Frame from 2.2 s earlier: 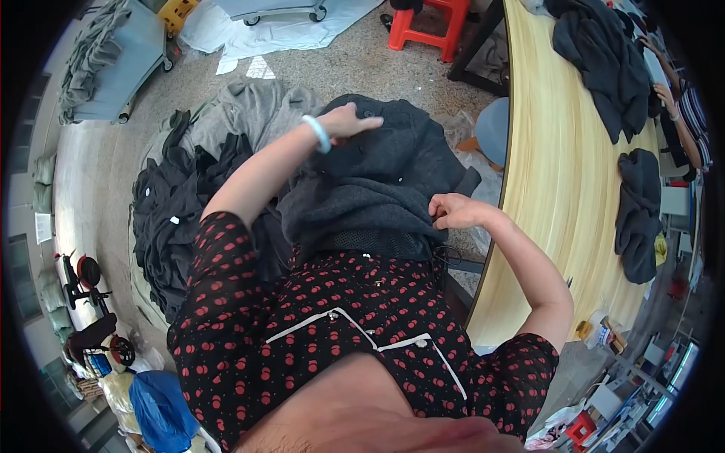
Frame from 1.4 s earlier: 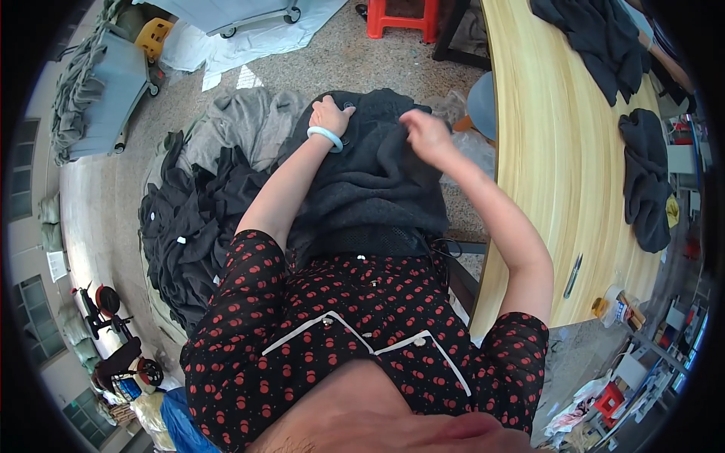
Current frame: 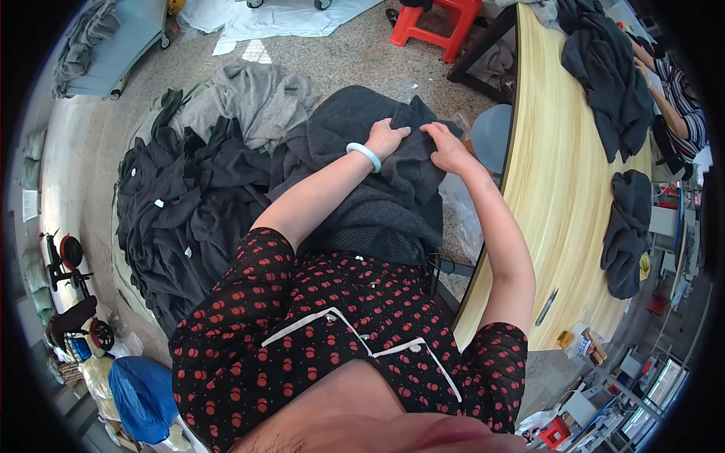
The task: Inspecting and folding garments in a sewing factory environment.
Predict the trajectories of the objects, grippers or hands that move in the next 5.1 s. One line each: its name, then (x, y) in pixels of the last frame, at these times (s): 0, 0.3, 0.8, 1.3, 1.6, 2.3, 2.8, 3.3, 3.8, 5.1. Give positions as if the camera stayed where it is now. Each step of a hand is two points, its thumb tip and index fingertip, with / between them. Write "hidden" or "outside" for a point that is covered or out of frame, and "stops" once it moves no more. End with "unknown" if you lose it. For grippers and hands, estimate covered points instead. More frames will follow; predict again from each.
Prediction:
dark gray buttoned cardigan: (365, 164) (366, 171) (392, 167) (379, 171) (375, 172) (370, 164) (373, 156) (376, 164) (369, 154) (351, 143)
left hand: (410, 129)/(402, 125) (408, 121)/(400, 118) (443, 87)/(445, 87) (467, 122)/(471, 123) (461, 132)/(460, 133) (457, 164)/(439, 146) (472, 191)/(450, 161) (449, 170)/(449, 153) (443, 157)/(450, 140) (454, 120)/(446, 98)
right hand: (439, 151)/(421, 130) (439, 153)/(426, 128) (452, 131)/(446, 118) (484, 147)/(480, 136) (483, 153)/(479, 133) (471, 161)/(472, 154) (478, 166)/(479, 165) (463, 175)/(463, 170) (474, 164)/(470, 159) (524, 86)/(513, 73)

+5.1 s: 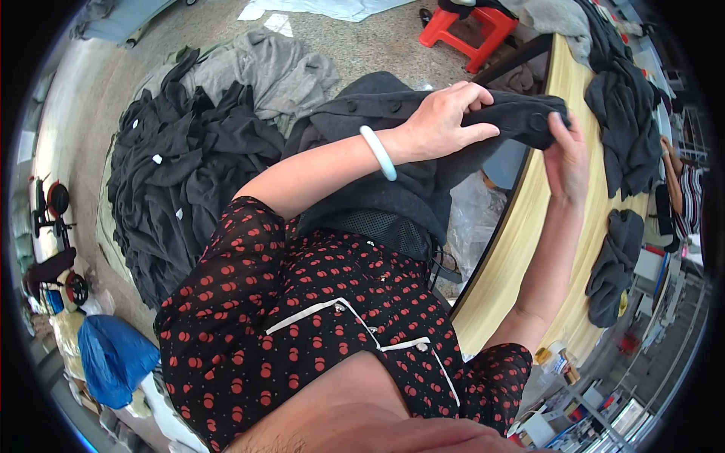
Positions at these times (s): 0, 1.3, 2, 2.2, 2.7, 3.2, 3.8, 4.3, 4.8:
dark gray buttoned cardigan: (385, 130) (381, 140) (392, 142) (396, 144) (402, 142) (399, 138) (397, 136) (398, 135) (385, 150)
left hand: (490, 131)/(486, 109) (294, 125)/(291, 131) (423, 174)/(413, 160) (418, 188)/(410, 168) (437, 163)/(425, 160) (434, 166)/(424, 157) (423, 176)/(416, 159) (422, 168)/(417, 162) (411, 161)/(393, 164)
right hand: (558, 116)/(550, 103) (569, 189)/(567, 180) (427, 195)/(430, 184) (432, 205)/(435, 198) (446, 177)/(445, 168) (435, 180)/(440, 169) (436, 178)/(442, 174) (444, 179)/(445, 173) (434, 176)/(441, 179)

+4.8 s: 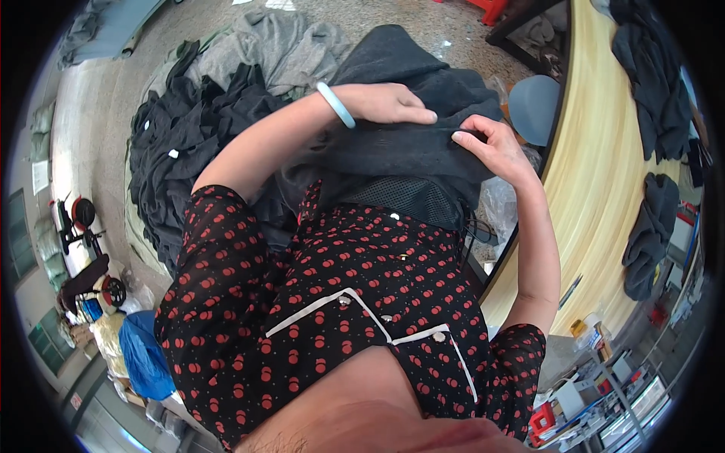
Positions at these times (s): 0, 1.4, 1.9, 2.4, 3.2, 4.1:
dark gray buttoned cardigan: (402, 113) (389, 99) (395, 98) (389, 100) (372, 110) (369, 117)
left hand: (432, 123)/(413, 126) (383, 128)/(380, 131) (378, 139)/(374, 129) (375, 135)/(377, 127) (313, 154)/(325, 151) (326, 136)/(329, 131)
right hand: (459, 136)/(466, 139) (399, 139)/(399, 124) (394, 137)/(396, 125) (404, 133)/(398, 123) (336, 165)/(343, 155) (330, 150)/(325, 145)

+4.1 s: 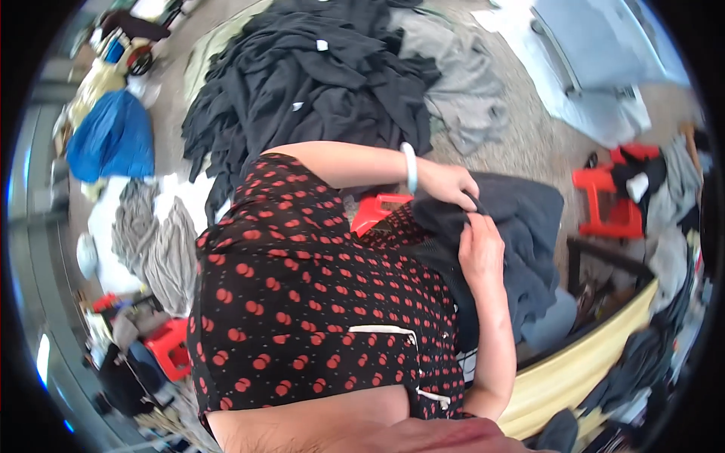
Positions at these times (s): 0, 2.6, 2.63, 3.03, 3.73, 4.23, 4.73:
left hand: (470, 210)/(468, 205) (446, 205)/(448, 198) (449, 205)/(451, 197) (464, 208)/(464, 202) (463, 213)/(453, 218) (448, 224)/(453, 210) (447, 218)/(456, 210)
right hand: (467, 226)/(468, 218) (446, 224)/(450, 225) (446, 225)/(453, 226) (469, 235)/(470, 222) (465, 230)/(472, 221) (464, 229)/(471, 219) (470, 231)/(471, 227)

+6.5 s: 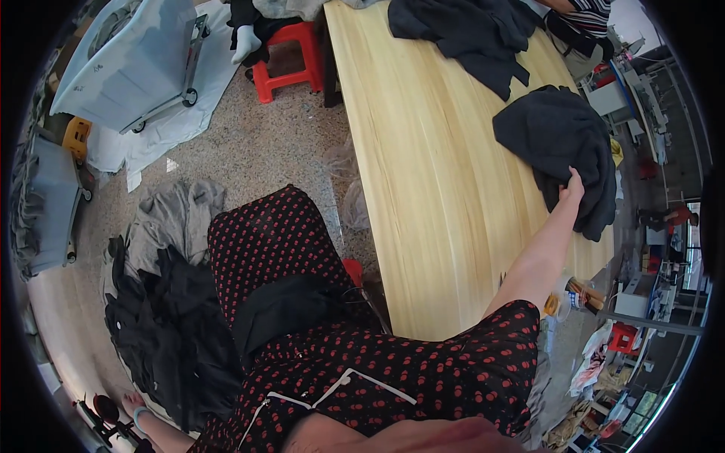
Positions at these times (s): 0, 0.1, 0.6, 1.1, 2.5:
dark gray buttoned cardigan: (555, 136) (551, 132) (420, 126) (115, 378) hidden
dark gray bundled garment: (587, 210) (585, 212) (462, 232) (103, 379) hidden
dark gray knit garment: (467, 32) (467, 32) hidden hidden (463, 11)
left hand: (122, 393)/(124, 393) (114, 360)/(117, 358) (293, 186)/(314, 189) (146, 396)/(131, 371) (426, 194)/(420, 160)
right hand: (568, 165)/(571, 172) (570, 165)/(570, 166) (492, 138)/(475, 136) (130, 420)/(122, 404) (456, 25)/(478, 6)

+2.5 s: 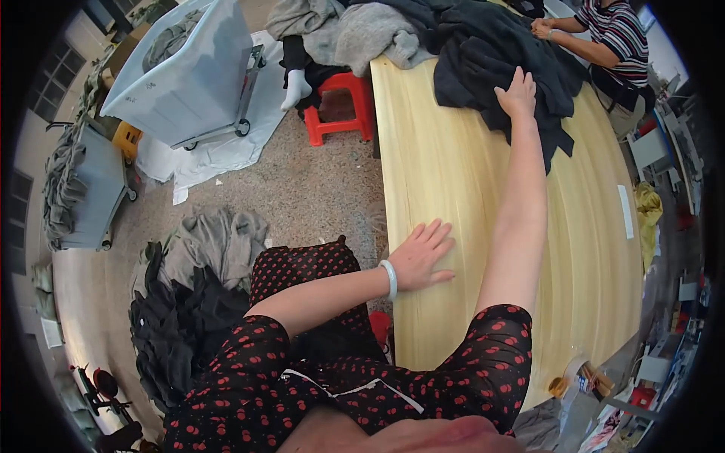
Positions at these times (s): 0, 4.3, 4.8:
dark gray knit garment: (504, 74) (178, 210) (214, 179)
right hand: (498, 88)/(520, 66) (215, 95)/(224, 85) (257, 76)/(249, 75)

